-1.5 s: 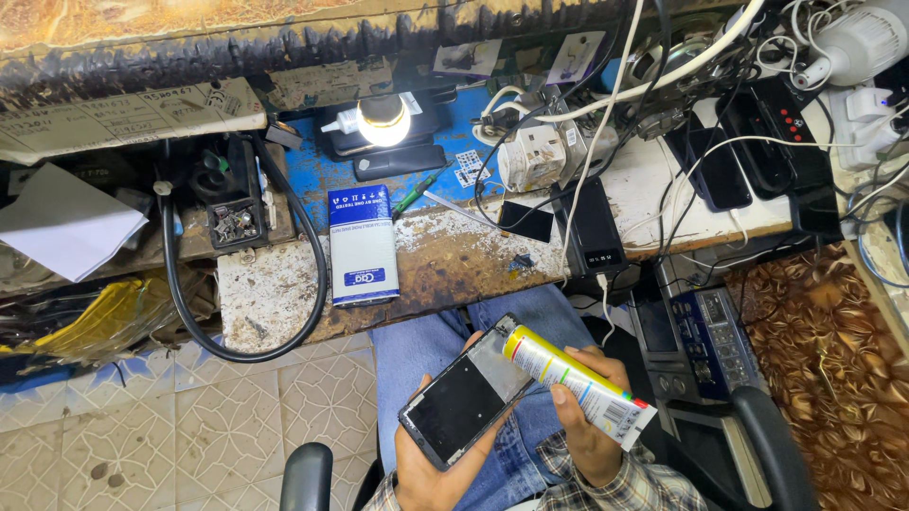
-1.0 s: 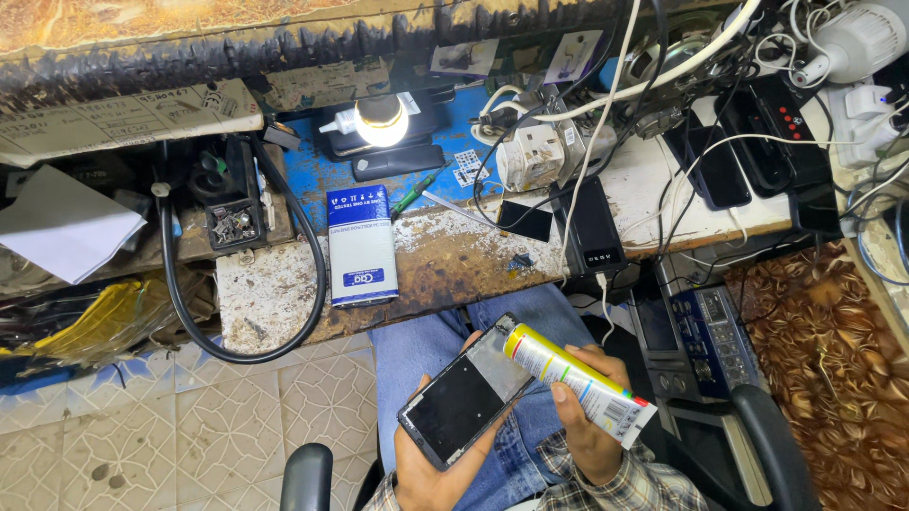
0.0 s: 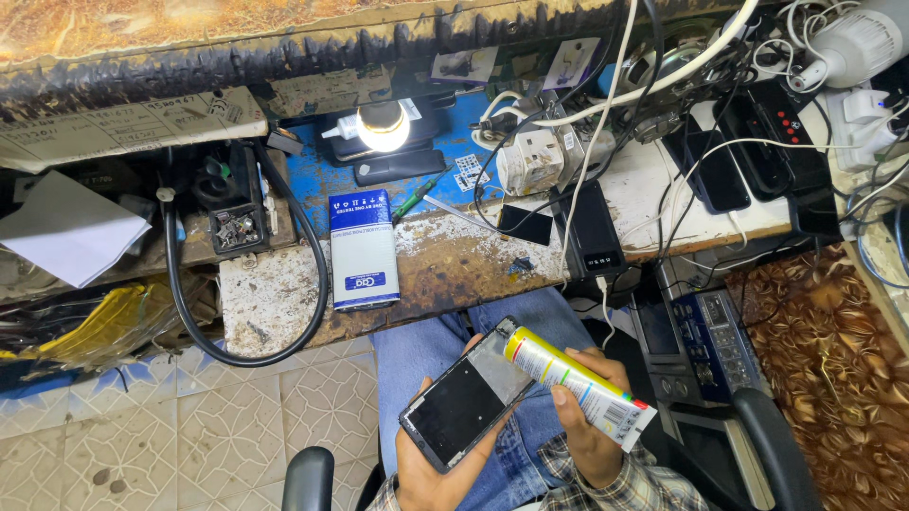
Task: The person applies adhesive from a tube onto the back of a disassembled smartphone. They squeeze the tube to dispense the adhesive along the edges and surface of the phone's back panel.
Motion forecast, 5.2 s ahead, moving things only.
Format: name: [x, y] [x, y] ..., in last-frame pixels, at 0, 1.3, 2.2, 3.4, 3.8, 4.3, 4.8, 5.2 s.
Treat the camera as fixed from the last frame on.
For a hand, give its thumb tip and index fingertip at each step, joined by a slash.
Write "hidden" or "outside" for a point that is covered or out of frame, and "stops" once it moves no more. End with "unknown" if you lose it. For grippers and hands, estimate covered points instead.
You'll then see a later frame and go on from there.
disassembled black smartphone: [469, 396] [470, 397] [472, 397] [469, 397] [471, 399] [480, 404] [512, 426] [518, 439]
yellow and white adhesive tube: [575, 386] [583, 381] [586, 380] [589, 379] [589, 380] [593, 354] [583, 330] [561, 333]
left hand: [427, 376]/[472, 344] [426, 379]/[471, 345] [428, 379]/[473, 345] [428, 383]/[470, 342] [430, 384]/[472, 343] [437, 394]/[474, 345] [461, 418]/[493, 399] [472, 403]/[527, 393]
right hand: [560, 388]/[577, 356] [567, 381]/[584, 351] [570, 380]/[589, 349] [574, 379]/[593, 350] [571, 378]/[588, 349] [587, 363]/[583, 332] [599, 334]/[551, 337] [576, 338]/[542, 327]

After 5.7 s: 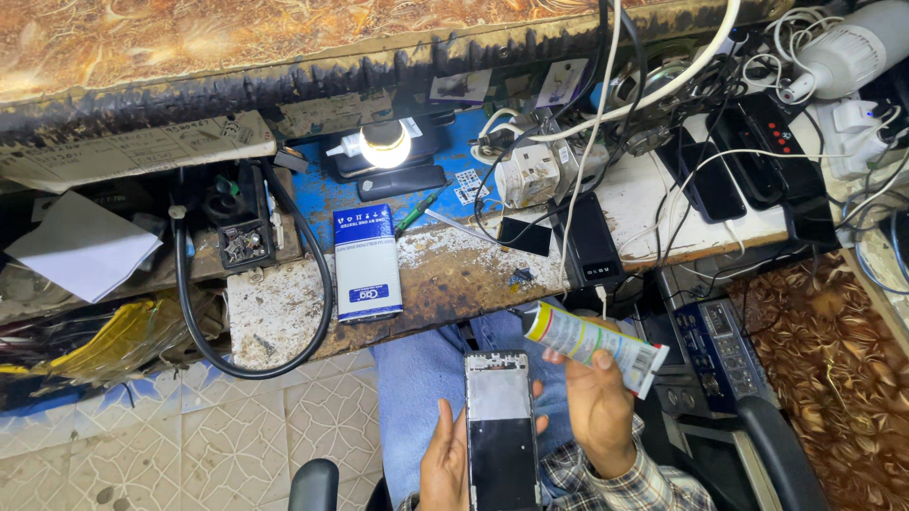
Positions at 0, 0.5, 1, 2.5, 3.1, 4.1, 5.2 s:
yellow and white adhesive tube: [592, 345] [555, 404] [543, 422] [550, 418] [552, 417] [555, 414] [568, 416]
left hand: [447, 404]/[502, 383] [414, 418]/[481, 376] [421, 428]/[492, 385] stops
right hand: [596, 353]/[578, 332] [546, 414]/[550, 375] [528, 437]/[538, 392] [534, 427]/[547, 386] [536, 425]/[550, 384] [539, 421]/[555, 383] [552, 438]/[552, 386]

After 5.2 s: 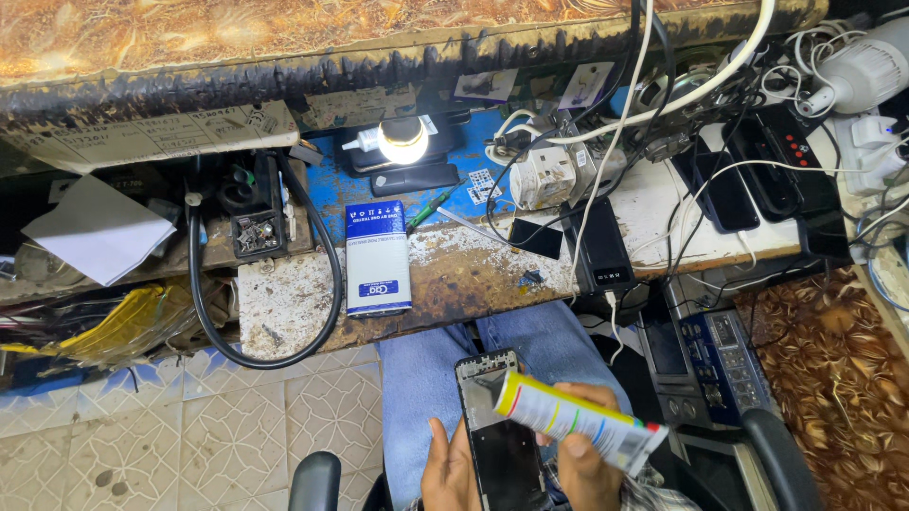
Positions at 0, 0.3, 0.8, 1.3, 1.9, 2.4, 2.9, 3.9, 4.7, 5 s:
disassembled black smartphone: [501, 433] [493, 432] [478, 425] stops
yellow and white adhesive tube: [577, 419] [578, 373] [547, 407] [540, 406] [540, 406] [541, 405] [545, 404] [551, 401] [558, 399] [558, 397]
left hand: [432, 419]/[498, 380] [422, 405]/[494, 369] [418, 400]/[468, 380] [420, 407]/[481, 373] stops
right hand: [560, 440]/[561, 389] [598, 372]/[560, 394] [532, 417]/[539, 381] [527, 413]/[535, 377] [526, 414]/[535, 377] [527, 412]/[536, 378] [530, 408]/[540, 376] [537, 405]/[548, 374] [542, 400]/[554, 369] [541, 400]/[555, 370]

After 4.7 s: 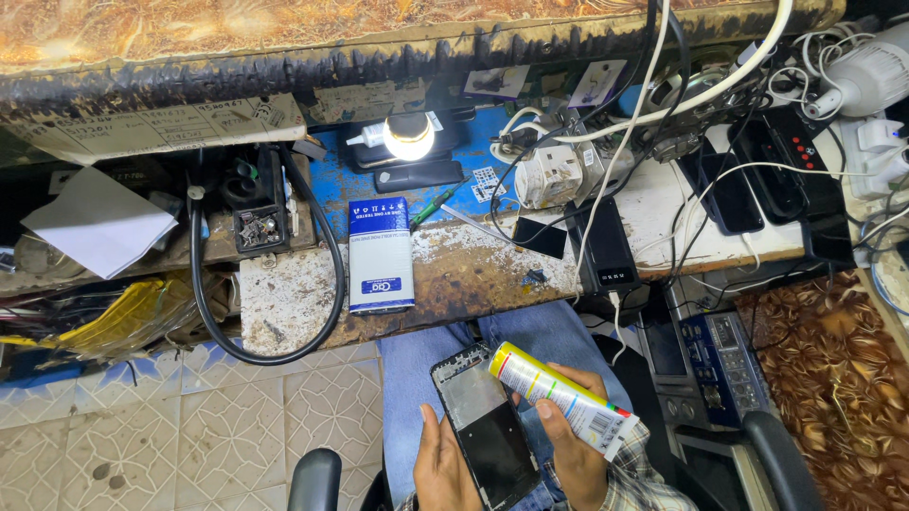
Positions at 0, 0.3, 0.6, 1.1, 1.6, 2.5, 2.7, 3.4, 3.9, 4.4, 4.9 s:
disassembled black smartphone: [486, 427] [485, 427] [481, 424] [443, 413] [454, 397] [523, 438] [523, 448] [506, 436] stops
yellow and white adhesive tube: [561, 399] [561, 397] [575, 391] [530, 387] [541, 375] [600, 348] [598, 351] [593, 440] [548, 455] stops
left hand: [421, 408]/[484, 374] [422, 406]/[486, 376] [416, 408]/[483, 372] [377, 402]/[439, 350] [371, 431]/[423, 358] [463, 393]/[522, 401] [476, 400]/[531, 401] [463, 400]/[520, 381] stops
right hand: [544, 400]/[557, 369] [544, 399]/[557, 369] [562, 391]/[569, 364] [556, 382]/[528, 387] [565, 372]/[536, 371] [621, 341]/[586, 344] [616, 344]/[582, 341] [610, 459]/[585, 402] [543, 469]/[527, 421] stops

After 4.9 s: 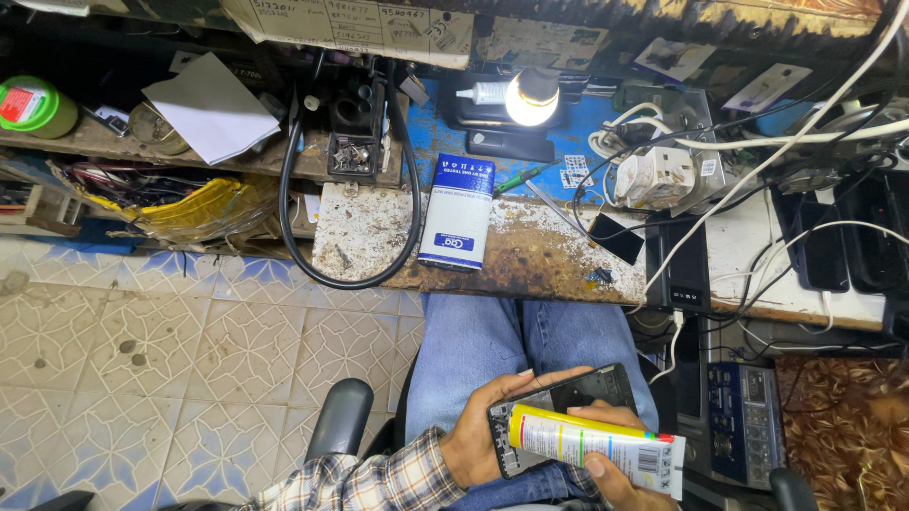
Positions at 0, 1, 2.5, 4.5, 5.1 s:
disassembled black smartphone: [562, 420] [550, 397] stops
left hand: [531, 372]/[589, 373] [516, 359]/[567, 345] [517, 367]/[568, 351] stops
right hand: [592, 458]/[580, 414] [573, 445]/[543, 465] [581, 429]/[564, 458] [583, 445]/[563, 456] [605, 404]/[602, 392]

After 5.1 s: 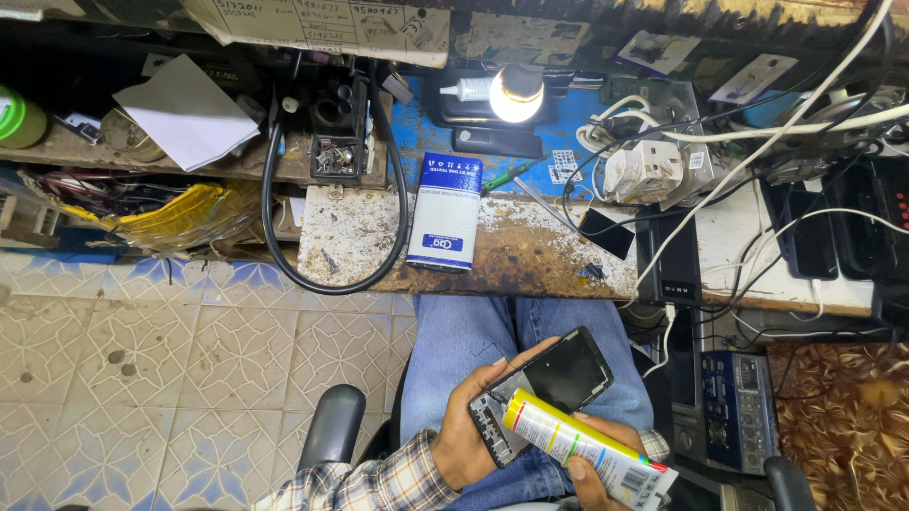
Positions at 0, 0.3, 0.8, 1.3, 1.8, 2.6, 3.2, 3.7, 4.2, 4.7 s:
yellow and white adhesive tube: [585, 447] [585, 448] [586, 444] [587, 443] [589, 439] [595, 436] [603, 430] [605, 428] [608, 426] [611, 424]
right hand: [599, 395]/[596, 383] [573, 455]/[589, 414] [570, 453]/[586, 413] [577, 452]/[589, 413] [579, 451]/[590, 413] [586, 440]/[593, 408] [593, 436]/[602, 404] [595, 431]/[608, 402] [600, 429]/[609, 399] [603, 426]/[614, 398]

